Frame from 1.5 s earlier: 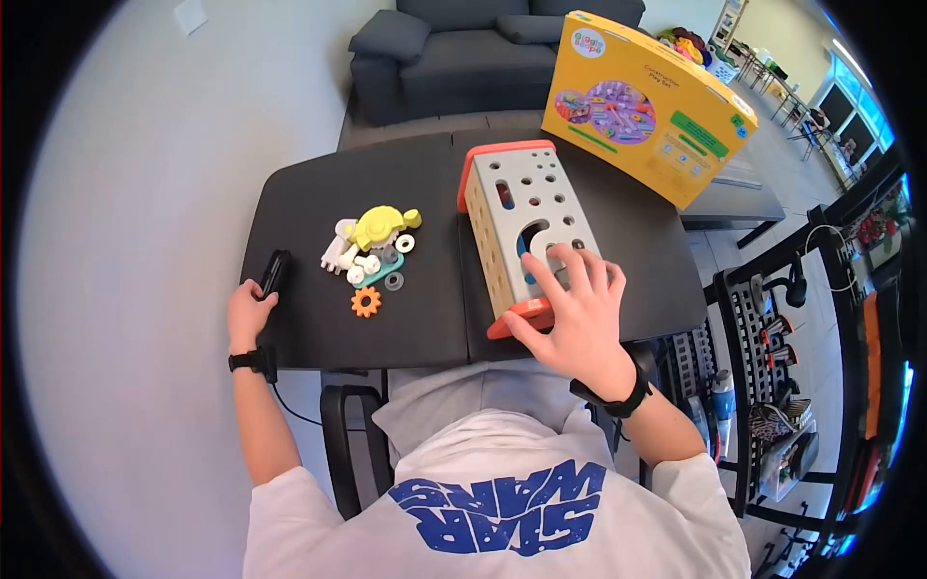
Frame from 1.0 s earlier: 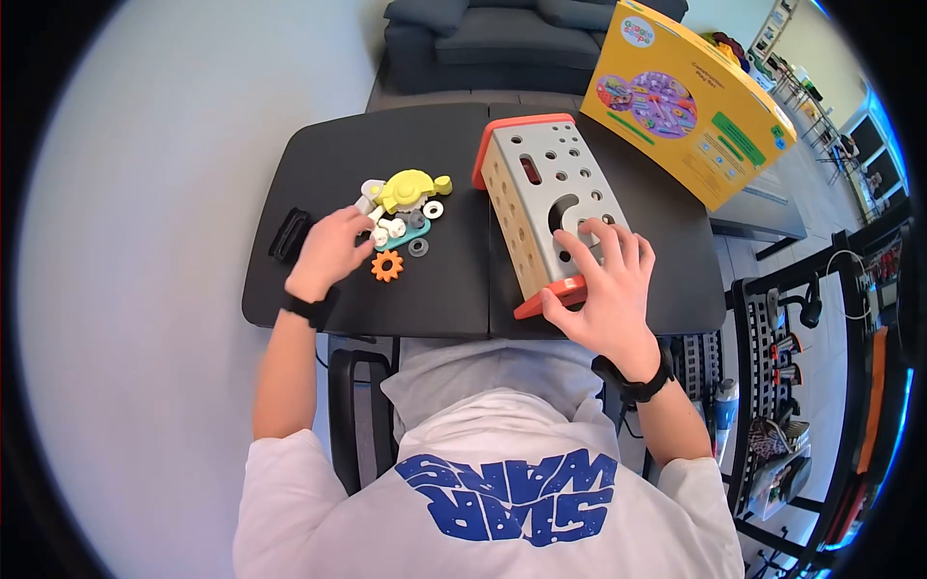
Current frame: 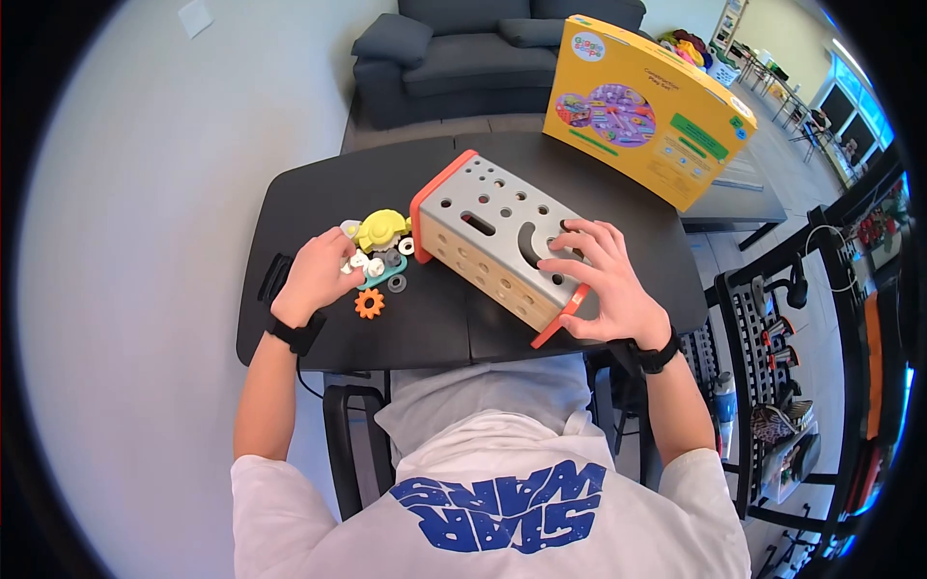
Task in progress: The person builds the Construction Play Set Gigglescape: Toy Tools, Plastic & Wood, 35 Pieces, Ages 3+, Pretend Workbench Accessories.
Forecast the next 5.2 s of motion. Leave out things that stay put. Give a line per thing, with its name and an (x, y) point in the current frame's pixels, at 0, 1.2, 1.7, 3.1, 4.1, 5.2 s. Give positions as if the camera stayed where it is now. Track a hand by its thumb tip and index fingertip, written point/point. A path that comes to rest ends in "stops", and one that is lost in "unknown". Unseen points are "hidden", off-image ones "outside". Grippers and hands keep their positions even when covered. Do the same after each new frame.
wooden toy toolbox with orange ends: (501, 243) (517, 232) (524, 235) stops
white plastic toy bolt: (349, 266) (581, 235) (601, 239) (600, 258) (600, 256) (603, 249)
left hand: (356, 267)/(349, 253) (575, 240)/(556, 222) (598, 239)/(573, 230) (594, 254)/(607, 255) (582, 255)/(603, 246) (590, 254)/(591, 233)
right hand: (567, 318)/(548, 266) (574, 289)/(587, 222) stops

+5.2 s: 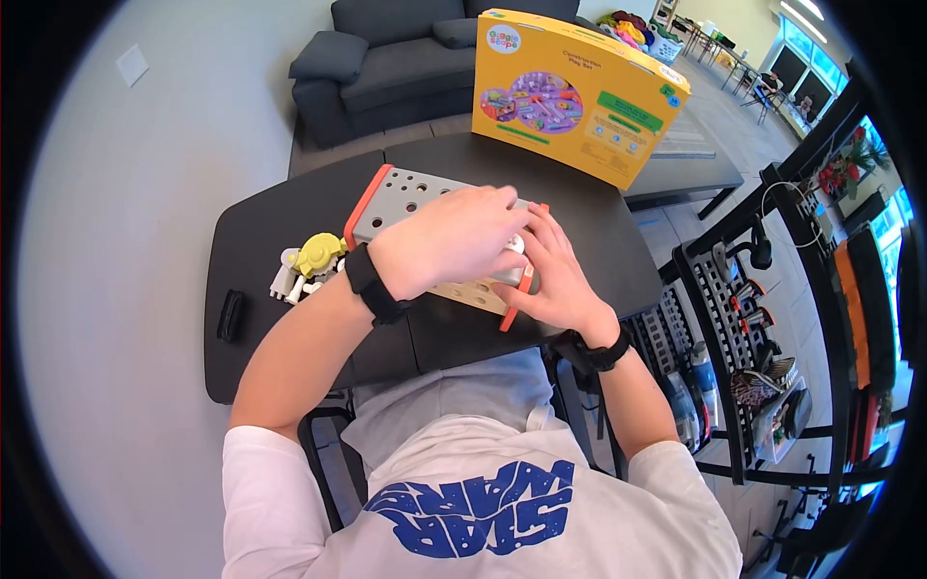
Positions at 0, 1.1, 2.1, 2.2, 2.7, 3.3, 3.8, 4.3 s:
left hand: (508, 251)/(507, 229) (515, 264)/(521, 253) (505, 260)/(513, 247) (503, 268)/(520, 258) (503, 252)/(506, 239) (504, 255)/(506, 238) (513, 276)/(526, 269) (502, 261)/(511, 256)

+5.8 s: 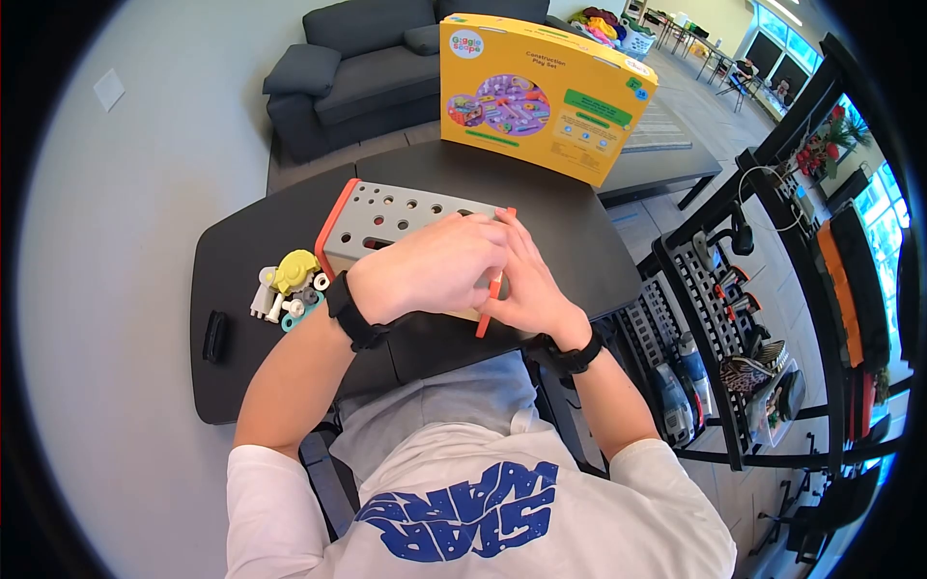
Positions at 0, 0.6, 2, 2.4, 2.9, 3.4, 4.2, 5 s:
left hand: (477, 285)/(486, 272) (470, 290)/(482, 281) (470, 282)/(480, 275) (487, 269)/(492, 258) (466, 285)/(474, 277) (481, 271)/(483, 259) (476, 260)/(483, 254) (474, 276)/(478, 268)

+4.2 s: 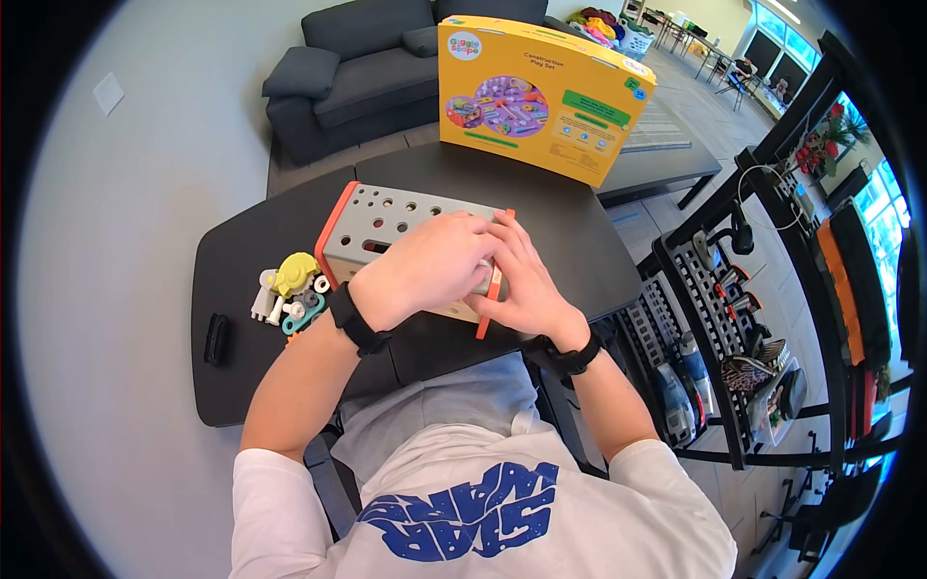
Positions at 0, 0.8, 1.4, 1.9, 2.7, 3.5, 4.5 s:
wooden toy toolbox with orange ends: (416, 252) (416, 252) (415, 252) (410, 253) (405, 242) (422, 231) (422, 231)
white plastic toy bolt: hidden (476, 275) (482, 269) (474, 267) (482, 238) (491, 221) (491, 221)
gray plastic toy bolt: (307, 297) (307, 297) (307, 297) (307, 297) hidden hidden (458, 281)
left hand: (476, 262)/(482, 256) (473, 278)/(478, 270) (476, 270)/(480, 257) (458, 272)/(455, 258) (316, 295)/(300, 295) (315, 304)/(313, 297) (406, 288)/(404, 265)
right hand: (473, 295)/(470, 233) (472, 295)/(471, 231) (471, 295)/(470, 231) (470, 297)/(471, 232) (485, 262)/(485, 219) (498, 283)/(489, 266) (462, 302)/(460, 281)

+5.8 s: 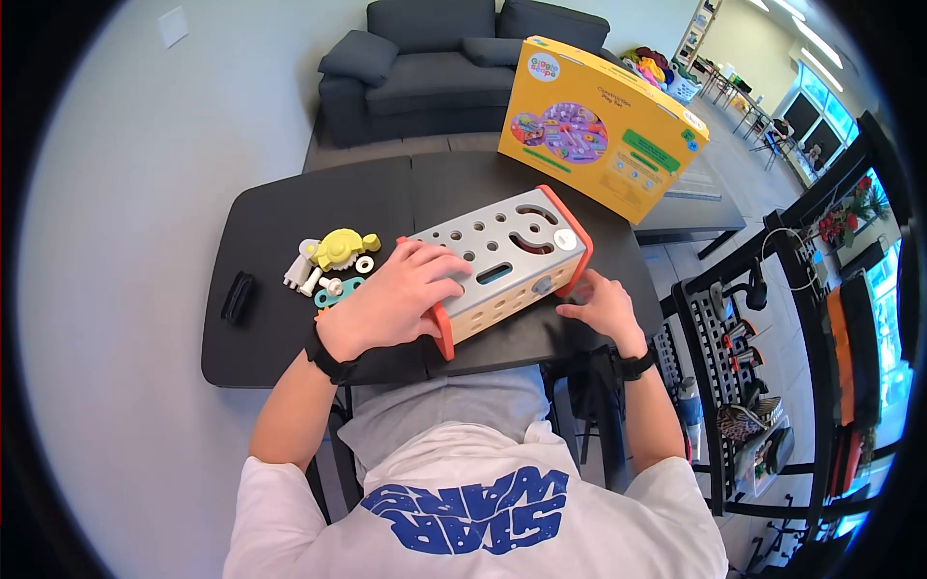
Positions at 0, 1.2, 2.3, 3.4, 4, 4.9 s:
white plastic toy bolt: (565, 239) hidden (474, 246) hidden (475, 249) (475, 249)
gray plastic toy bolt: (543, 285) (481, 231) (446, 258) hidden hidden (460, 266)
gray plastic toy nut: (355, 305) (355, 305) hidden (429, 228) (464, 208) hidden
left hand: (435, 324)/(456, 293) (441, 347)/(434, 318) (362, 301)/(360, 301) (419, 240)/(422, 228) (457, 227)/(461, 207) (444, 254)/(443, 244)
right hand: (563, 301)/(581, 286) (537, 176)/(539, 169) (484, 186)/(485, 178) (463, 249)/(457, 219) (472, 215)/(462, 193) (515, 249)/(517, 246)

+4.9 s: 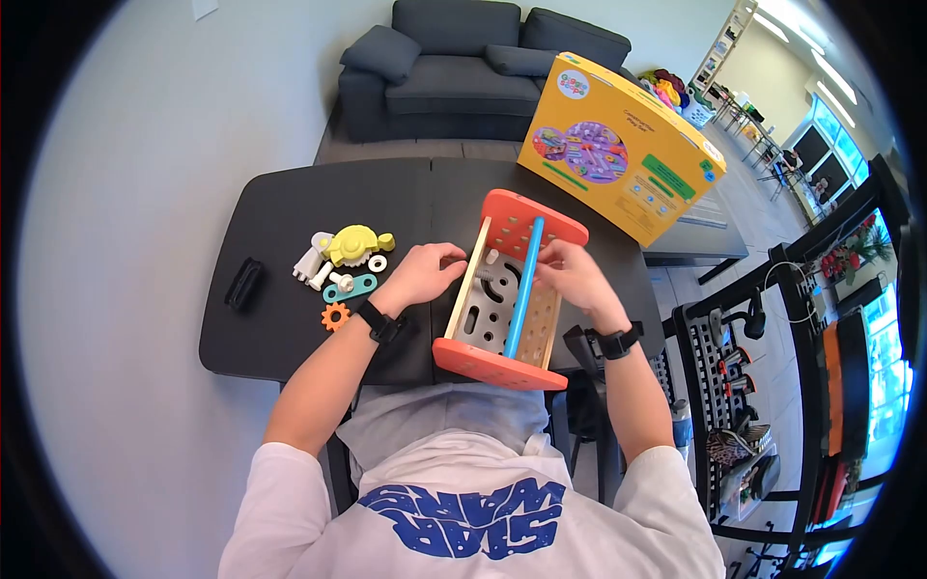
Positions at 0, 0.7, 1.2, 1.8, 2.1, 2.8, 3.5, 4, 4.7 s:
left hand: (462, 261)/(460, 250) (468, 257)/(463, 263) (463, 271)/(464, 269) (464, 264)/(466, 268) stops
right hand: (533, 263)/(534, 260) (494, 278)/(503, 271) (490, 275)/(492, 278) (489, 271)/(490, 270) (488, 281)/(490, 282) stops

